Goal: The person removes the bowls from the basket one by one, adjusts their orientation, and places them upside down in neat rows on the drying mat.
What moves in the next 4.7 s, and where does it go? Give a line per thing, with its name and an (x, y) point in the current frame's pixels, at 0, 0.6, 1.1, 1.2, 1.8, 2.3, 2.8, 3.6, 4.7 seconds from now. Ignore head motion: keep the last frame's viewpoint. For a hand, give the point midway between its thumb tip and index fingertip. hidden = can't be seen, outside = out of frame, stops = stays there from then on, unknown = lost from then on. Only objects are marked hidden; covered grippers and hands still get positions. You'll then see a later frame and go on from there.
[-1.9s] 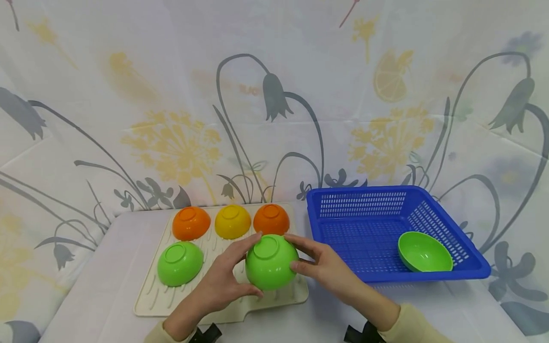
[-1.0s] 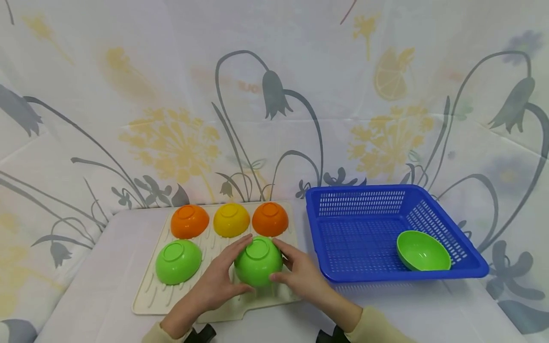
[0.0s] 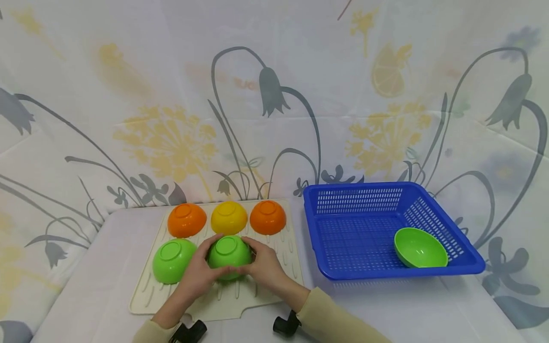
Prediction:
green plastic bowl: (420, 249) (420, 249) (420, 249) (420, 249) (420, 249) (420, 249) (420, 249) (420, 249) (387, 237)
right hand: (240, 252) (239, 253) (242, 252) (243, 251) (265, 236) (336, 208) (393, 195) (396, 220) (389, 223)

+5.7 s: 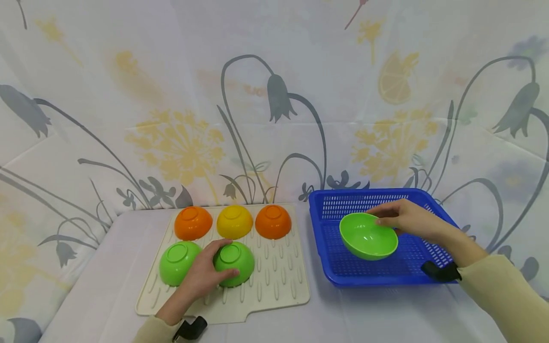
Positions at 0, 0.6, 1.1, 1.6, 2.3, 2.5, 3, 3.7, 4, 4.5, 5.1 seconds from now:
green plastic bowl: (368, 236) (343, 252) (311, 270) (282, 262) (274, 254) (275, 252) (272, 250) (266, 248) (266, 245) (271, 250) (272, 254)
left hand: (239, 255) (239, 253) (247, 253) (259, 256) (260, 252) (259, 252) (257, 250) (253, 250) (255, 254) (260, 259) (259, 253)
right hand: (371, 219) (348, 230) (318, 245) (296, 241) (290, 233) (292, 233) (293, 236) stops

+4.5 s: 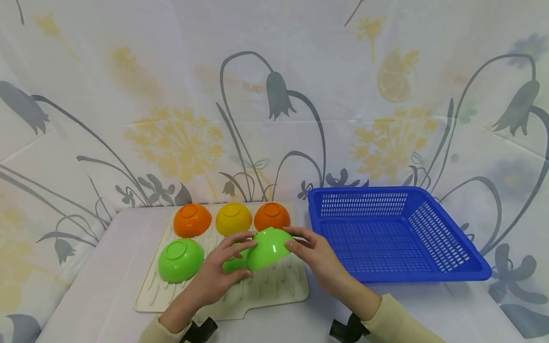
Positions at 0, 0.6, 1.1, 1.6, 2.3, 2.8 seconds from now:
green plastic bowl: (269, 248) (270, 252) (270, 254) (269, 255) (275, 257) (278, 258)
left hand: (258, 257) (258, 251) (259, 254) (261, 256) (272, 254) (275, 254)
right hand: (286, 236) (288, 235) (288, 236) (284, 242) (287, 252) (290, 253)

